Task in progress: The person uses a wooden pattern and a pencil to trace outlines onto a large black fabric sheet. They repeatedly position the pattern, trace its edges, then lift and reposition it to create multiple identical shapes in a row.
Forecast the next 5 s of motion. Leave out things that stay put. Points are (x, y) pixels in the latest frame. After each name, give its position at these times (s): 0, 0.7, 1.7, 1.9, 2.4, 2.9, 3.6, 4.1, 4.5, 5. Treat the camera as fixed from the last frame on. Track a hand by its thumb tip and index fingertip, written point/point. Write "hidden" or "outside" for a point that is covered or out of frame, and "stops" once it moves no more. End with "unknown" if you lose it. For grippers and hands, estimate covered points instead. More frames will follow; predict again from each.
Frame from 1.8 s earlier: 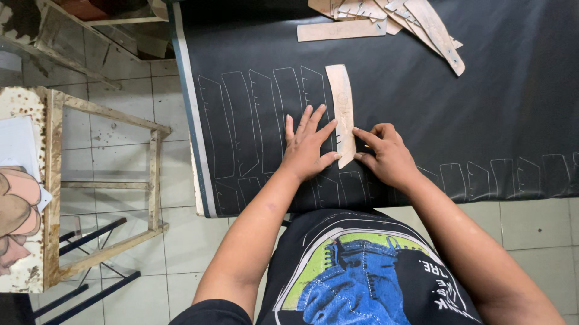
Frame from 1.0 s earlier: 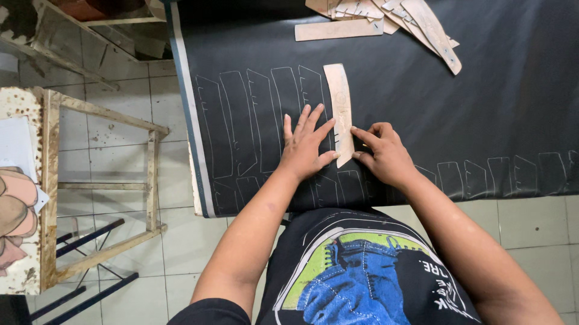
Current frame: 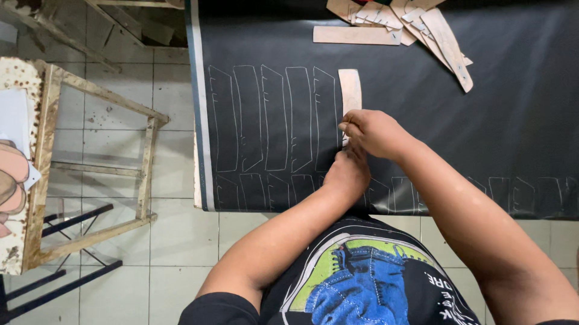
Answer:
notched curved wooden pattern: (351, 117) (352, 111) (351, 117) (351, 118) (351, 119) (351, 119) (350, 119) (350, 119) (351, 120) (381, 131)
thin yellowish pencil: (343, 126) (341, 63) (365, 139) (365, 157) (355, 168) (348, 172) (347, 146) (347, 135) (376, 151) (406, 150)
left hand: (357, 166)/(353, 143) (358, 152)/(355, 141) (350, 154)/(353, 129) (348, 156)/(354, 132) (348, 152)/(355, 131) (345, 140)/(355, 133) (347, 134)/(351, 134) (345, 133)/(350, 135) (347, 140)/(336, 129) (368, 127)/(382, 103)
right hand: (342, 126)/(343, 125) (342, 62)/(343, 59) (367, 142)/(369, 137) (370, 159)/(370, 154) (359, 173)/(358, 168) (352, 175)/(350, 169) (352, 149)/(353, 145) (350, 139)/(352, 135) (371, 154)/(360, 155) (398, 155)/(391, 157)

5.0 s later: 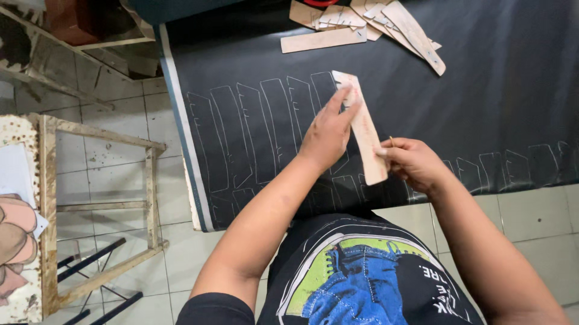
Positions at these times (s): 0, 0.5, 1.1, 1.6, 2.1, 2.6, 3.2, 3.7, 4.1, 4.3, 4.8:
notched curved wooden pattern: (363, 127) (358, 120) (358, 120) (358, 121) (358, 120) (358, 121) (360, 118) (358, 114) stops
thin yellowish pencil: (392, 142) (383, 140) (381, 141) (382, 141) (381, 143) (381, 143) (354, 122) (350, 95) (350, 89) (351, 89) (350, 74)
left hand: (348, 125)/(356, 100) (354, 154)/(349, 115) (355, 155)/(350, 116) (353, 150)/(350, 116) (355, 154)/(349, 117) (355, 154)/(351, 122) (374, 154)/(365, 143) (369, 152)/(365, 132) (369, 150)/(366, 136) stops
right hand: (384, 147)/(378, 151) (371, 145)/(373, 138) (372, 149)/(374, 138) (371, 149)/(373, 135) (371, 150)/(372, 134) (371, 151)/(371, 135) (354, 122)/(355, 121) (352, 94)/(352, 90) (351, 88)/(351, 85) (352, 85)/(354, 83) (350, 72)/(352, 69)

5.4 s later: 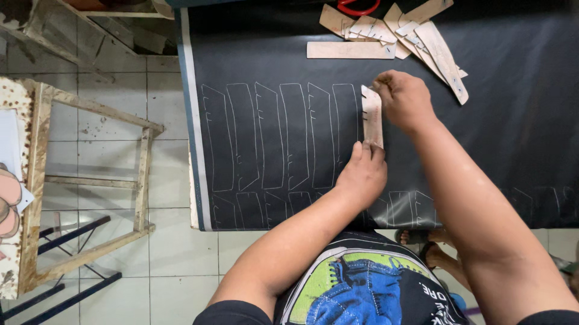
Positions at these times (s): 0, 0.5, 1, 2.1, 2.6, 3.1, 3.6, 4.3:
notched curved wooden pattern: (373, 132) (373, 138) (372, 141) (373, 140) (377, 141) (421, 150) (428, 156) (406, 141)
thin yellowish pencil: (374, 86) (388, 126) (386, 194) (371, 150) hidden hidden hidden (430, 167)
left hand: (377, 170)/(375, 157) (371, 169)/(375, 159) (367, 177)/(373, 153) (360, 148)/(370, 148) (346, 163)/(349, 142) (349, 160)/(351, 139) (377, 172)/(373, 144) (392, 176)/(395, 142)
right hand: (376, 85)/(379, 81) (393, 128)/(393, 123) (392, 201)/(390, 194) (375, 156)/(375, 151) (371, 165)/(396, 145) (451, 148)/(455, 130) (428, 200)/(435, 172) (415, 184)/(417, 157)

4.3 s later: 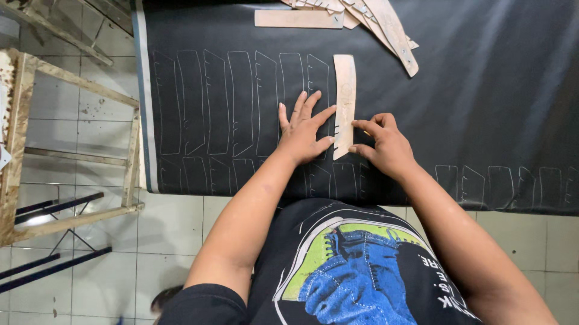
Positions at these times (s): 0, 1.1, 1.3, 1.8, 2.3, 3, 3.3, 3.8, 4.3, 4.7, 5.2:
notched curved wooden pattern: (345, 107) (343, 106) (343, 106) (344, 105) (344, 105) (343, 104) (345, 104) (347, 104) (345, 94) stops
thin yellowish pencil: (367, 134) (366, 135) (365, 134) (366, 134) (366, 134) (350, 125) (343, 120) (331, 113) (332, 55) (332, 43) (344, 44)
left hand: (332, 143)/(335, 108) (331, 150)/(334, 111) (331, 150)/(334, 111) (330, 153)/(334, 110) (331, 152)/(334, 110) (328, 148)/(341, 126) (357, 143)/(350, 122) (366, 155)/(362, 144) (357, 121)/(353, 112) (350, 129)/(351, 127) (351, 127)/(353, 125)
right hand: (352, 150)/(356, 123) (350, 149)/(354, 121) (351, 149)/(355, 122) (351, 149)/(355, 122) (351, 148)/(355, 121) (352, 150)/(356, 123) (361, 98)/(360, 94) (329, 112)/(332, 112) (332, 53)/(334, 51) (332, 43)/(334, 41) (343, 42)/(346, 41)

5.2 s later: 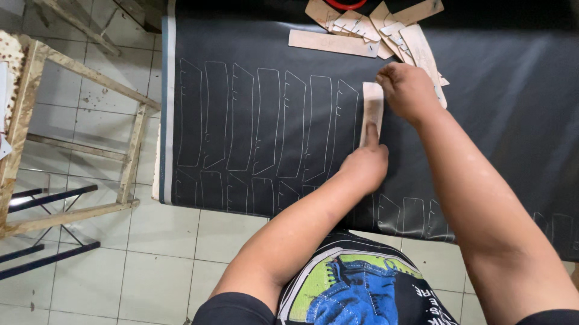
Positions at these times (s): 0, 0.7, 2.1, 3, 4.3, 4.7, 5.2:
notched curved wooden pattern: (371, 127) (369, 134) (371, 137) (371, 136) (404, 149) (395, 145) (395, 144)
thin yellowish pencil: (379, 79) (380, 169) (362, 179) (364, 156) (424, 171) (412, 168) (409, 172)
left hand: (376, 161)/(377, 158) (363, 152)/(367, 139) (361, 160)/(369, 140) (366, 138)/(370, 136) (384, 166)/(390, 130) (380, 175)/(387, 140) (380, 175)/(387, 139)
right hand: (378, 77)/(380, 76) (383, 172)/(382, 167) (367, 181)/(368, 176) (367, 157)/(370, 152) (407, 174)/(403, 173) (399, 172)/(405, 161) (398, 177)/(402, 161)

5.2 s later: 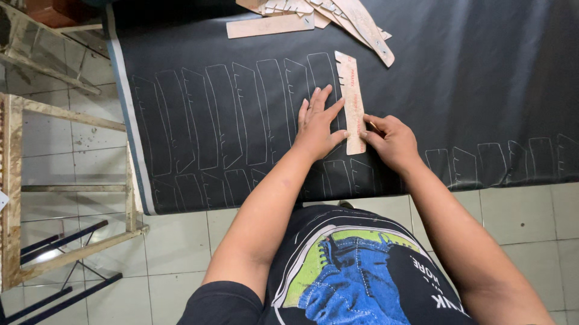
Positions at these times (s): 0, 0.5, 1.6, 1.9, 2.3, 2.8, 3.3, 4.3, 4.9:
notched curved wooden pattern: (353, 103) (353, 103) (353, 103) (353, 102) (354, 100) (356, 97) (354, 93) stops
thin yellowish pencil: (374, 126) (374, 127) (374, 128) (371, 123) (347, 112) (345, 80) (344, 69) (338, 37) (358, 49)
left hand: (346, 136)/(344, 100) (346, 137)/(344, 102) (346, 136)/(345, 99) (346, 137)/(353, 128) (373, 149)/(376, 138) (375, 133)/(359, 111) (371, 127)/(361, 109) (367, 128)/(363, 124) (361, 132)/(359, 125)
right hand: (364, 134)/(365, 118) (365, 136)/(365, 117) (364, 137)/(366, 118) (364, 128)/(367, 115) (345, 108)/(350, 106) (346, 81)/(345, 77) (345, 68)/(347, 65) (336, 37)/(339, 36) (359, 42)/(363, 42)

